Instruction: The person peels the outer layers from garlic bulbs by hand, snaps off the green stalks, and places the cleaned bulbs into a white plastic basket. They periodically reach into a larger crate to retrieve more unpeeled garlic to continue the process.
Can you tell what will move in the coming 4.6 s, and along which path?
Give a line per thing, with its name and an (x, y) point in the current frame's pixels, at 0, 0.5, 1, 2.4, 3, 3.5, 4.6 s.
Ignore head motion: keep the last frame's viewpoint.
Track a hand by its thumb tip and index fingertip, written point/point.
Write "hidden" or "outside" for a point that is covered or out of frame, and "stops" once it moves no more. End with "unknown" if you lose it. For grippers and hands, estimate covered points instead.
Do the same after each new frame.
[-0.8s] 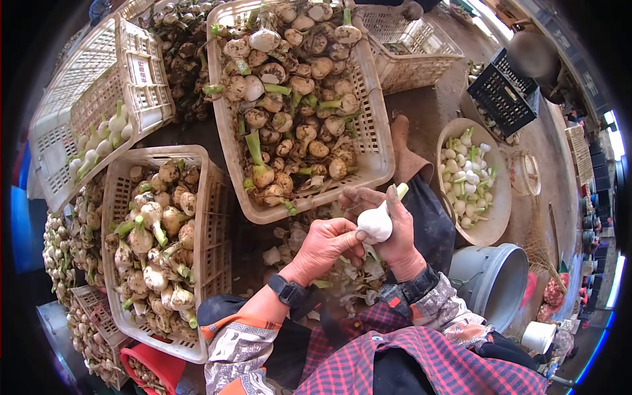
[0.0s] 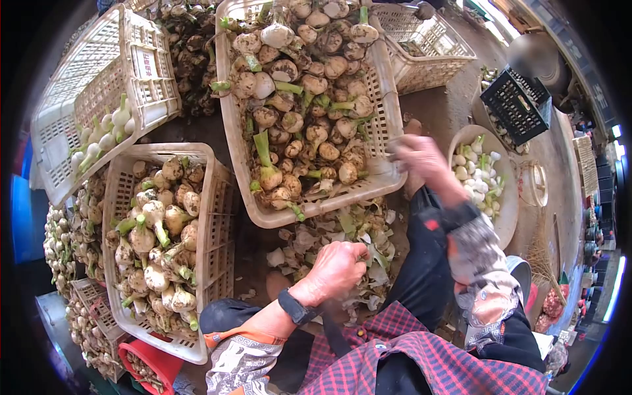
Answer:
garlic bulb with green stalk: (354, 156) (353, 153) (330, 226) (390, 209) (392, 215) (348, 208) (118, 130)
left hand: (362, 264)/(365, 255) (347, 222)/(345, 216) (317, 205)/(316, 197) (358, 249)/(349, 224) (331, 239)/(321, 241) (350, 234)/(335, 190) (93, 140)/(120, 115)
right hand: (393, 148)/(392, 145) (353, 149)/(349, 143) (334, 240)/(321, 204) (400, 172)/(372, 176) (419, 172)/(377, 174) (383, 177)/(347, 176) (340, 80)/(335, 52)

